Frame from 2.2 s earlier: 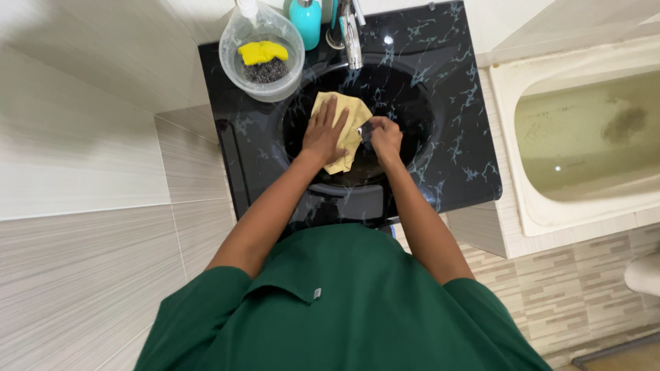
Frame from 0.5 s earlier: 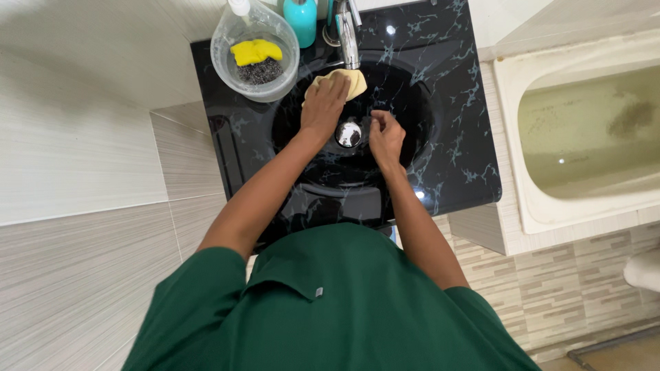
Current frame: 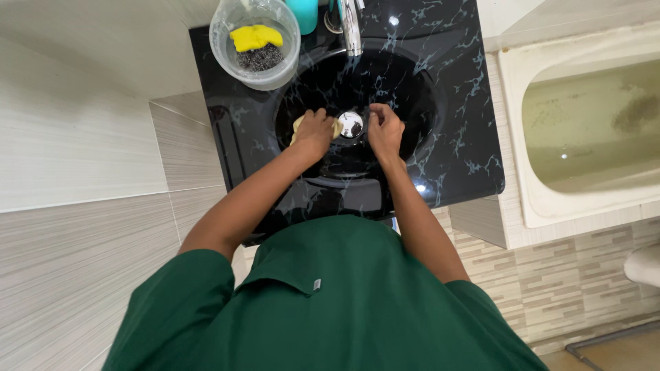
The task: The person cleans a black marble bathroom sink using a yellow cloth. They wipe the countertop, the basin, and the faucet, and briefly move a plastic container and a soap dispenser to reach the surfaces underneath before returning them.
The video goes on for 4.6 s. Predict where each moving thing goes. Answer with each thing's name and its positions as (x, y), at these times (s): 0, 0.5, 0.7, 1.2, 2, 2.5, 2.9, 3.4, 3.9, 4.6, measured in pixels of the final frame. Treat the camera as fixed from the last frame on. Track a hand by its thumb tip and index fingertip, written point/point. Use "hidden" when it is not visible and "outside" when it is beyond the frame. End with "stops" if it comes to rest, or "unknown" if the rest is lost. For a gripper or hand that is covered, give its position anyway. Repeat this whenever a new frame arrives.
pale yellow cloth: (316, 127) (314, 107) (330, 133) (316, 102) (345, 138) (350, 141) (331, 110) (316, 138) (312, 128) (335, 152)
left hand: (323, 141)/(327, 131) (320, 119)/(325, 101) (320, 141)/(322, 138) (325, 117)/(333, 95) (331, 134)/(334, 117) (345, 144)/(338, 127) (323, 109)/(345, 84) (329, 138)/(329, 137) (332, 128)/(330, 120) (341, 159)/(342, 146)
right hand: (374, 112)/(373, 105) (375, 112)/(375, 105) (376, 112)/(375, 105) (375, 115)/(375, 108) (349, 118)/(354, 119) (366, 118)/(366, 113) (384, 113)/(385, 110) stops

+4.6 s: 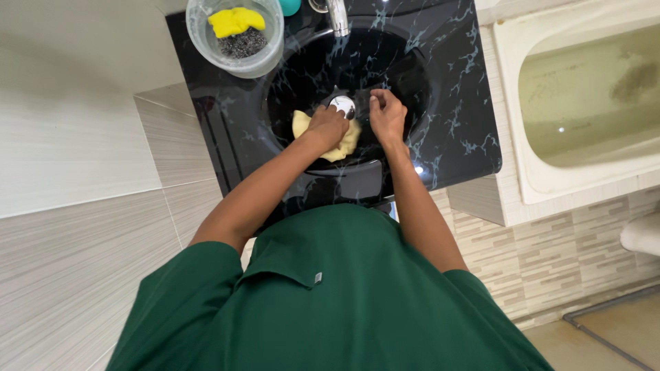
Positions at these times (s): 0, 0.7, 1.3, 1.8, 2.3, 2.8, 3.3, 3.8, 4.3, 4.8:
pale yellow cloth: (330, 138) (349, 124) (322, 145) (312, 118) (300, 110) (321, 78) (323, 68) (314, 125) (329, 65) (314, 86)
left hand: (337, 145)/(337, 132) (343, 112)/(353, 84) (328, 137)/(331, 134) (332, 141)/(322, 106) (311, 119)/(311, 110) (333, 82)/(339, 63) (336, 71)/(339, 54) (323, 137)/(326, 130) (340, 71)/(341, 56) (329, 93)/(331, 80)
right hand: (374, 97)/(375, 92) (389, 91)/(388, 86) (386, 90)/(385, 85) (375, 96)/(374, 90) stops

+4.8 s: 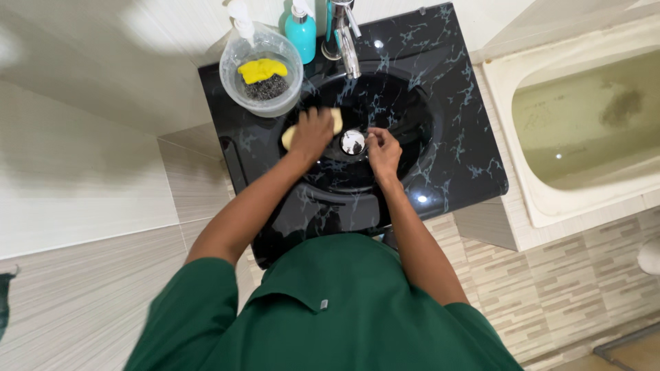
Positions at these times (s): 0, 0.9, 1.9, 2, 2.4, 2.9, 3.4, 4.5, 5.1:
pale yellow cloth: (312, 128) (271, 150) (307, 182) (321, 186) (371, 166) (401, 123) (400, 116) (296, 115) (333, 162)
clear plastic container with cleaning supplies: (262, 76) (258, 83) (306, 109) (328, 113) (399, 97) (425, 55) (428, 44) (439, 36) (439, 36)
teal soap dispenser: (300, 36) (300, 36) (300, 36) (300, 36) (300, 36) (300, 36) (300, 36) (294, 49) (358, 94)
left hand: (327, 134)/(328, 122) (280, 143)/(241, 116) (318, 184)/(270, 128) (330, 188)/(286, 130) (382, 170)/(346, 105) (409, 126)/(368, 69) (412, 121)/(374, 55) (313, 120)/(278, 53) (336, 173)/(331, 102)
right hand: (372, 136)/(372, 131) (305, 79)/(303, 73) (349, 118)/(347, 105) (367, 124)/(365, 110) (424, 114)/(424, 103) (446, 70)/(445, 63) (455, 54)/(468, 45) (291, 56)/(299, 37) (346, 101)/(356, 81)

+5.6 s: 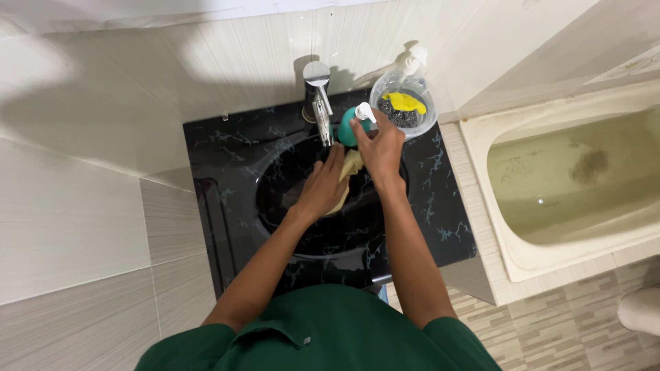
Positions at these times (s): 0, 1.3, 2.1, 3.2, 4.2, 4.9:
pale yellow cloth: (343, 177) (284, 146) (317, 142) (309, 142) (305, 146) (304, 136)
teal soap dispenser: (354, 127) (372, 121) stops
left hand: (347, 181)/(339, 145) (292, 145)/(278, 129) (323, 150)/(315, 131) (315, 151)/(318, 134) (305, 152)/(318, 136) (306, 138)/(315, 123)
right hand: (353, 121)/(365, 108) (336, 162)/(343, 155) (346, 159)/(348, 153) (337, 166)/(338, 160) (342, 170)/(344, 165) (339, 171)/(341, 167)

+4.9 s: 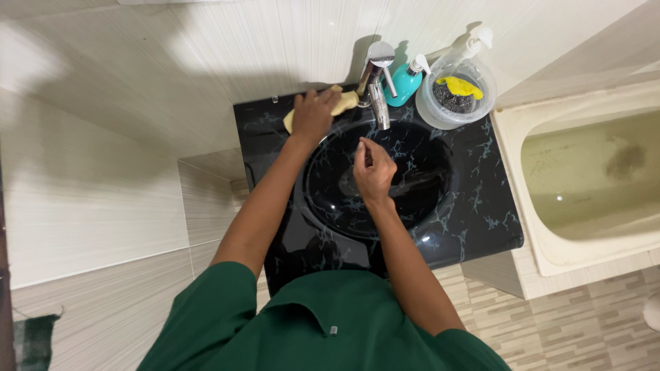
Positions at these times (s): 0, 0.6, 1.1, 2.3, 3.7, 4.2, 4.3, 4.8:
pale yellow cloth: (325, 106) (324, 119) (314, 116) (316, 117) (341, 119) (336, 118) (327, 131) (323, 140)
left hand: (327, 109)/(338, 93) (329, 127)/(342, 112) (322, 123)/(330, 105) (286, 140)/(295, 126) (273, 136)/(273, 110) stops
right hand: (361, 142)/(363, 138) (357, 143)/(359, 139) (353, 142)/(354, 138) (308, 128)/(321, 103) (327, 124)/(324, 109) (321, 124)/(318, 108) (313, 142)/(308, 127) (308, 147)/(305, 133)

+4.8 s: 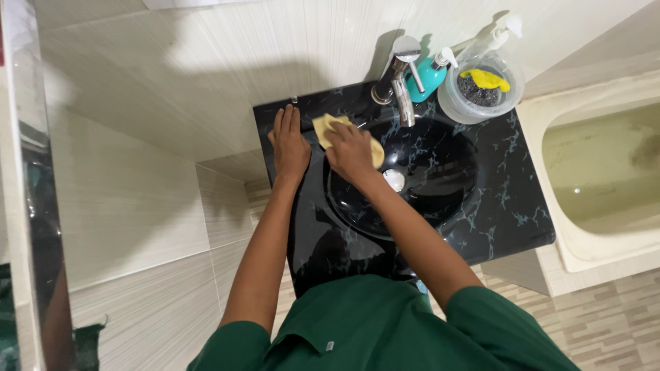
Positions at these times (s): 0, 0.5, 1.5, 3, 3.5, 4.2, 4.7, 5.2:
pale yellow cloth: (345, 138) (352, 135) (358, 136) (368, 125) (361, 129) (343, 154) (342, 128) (356, 119)
right hand: (331, 146)/(328, 132) (339, 142)/(337, 128) (345, 135)/(343, 120) (354, 109)/(355, 102) (341, 119)/(341, 107) (336, 136)/(333, 128) (336, 129)/(333, 112) (347, 114)/(344, 100)

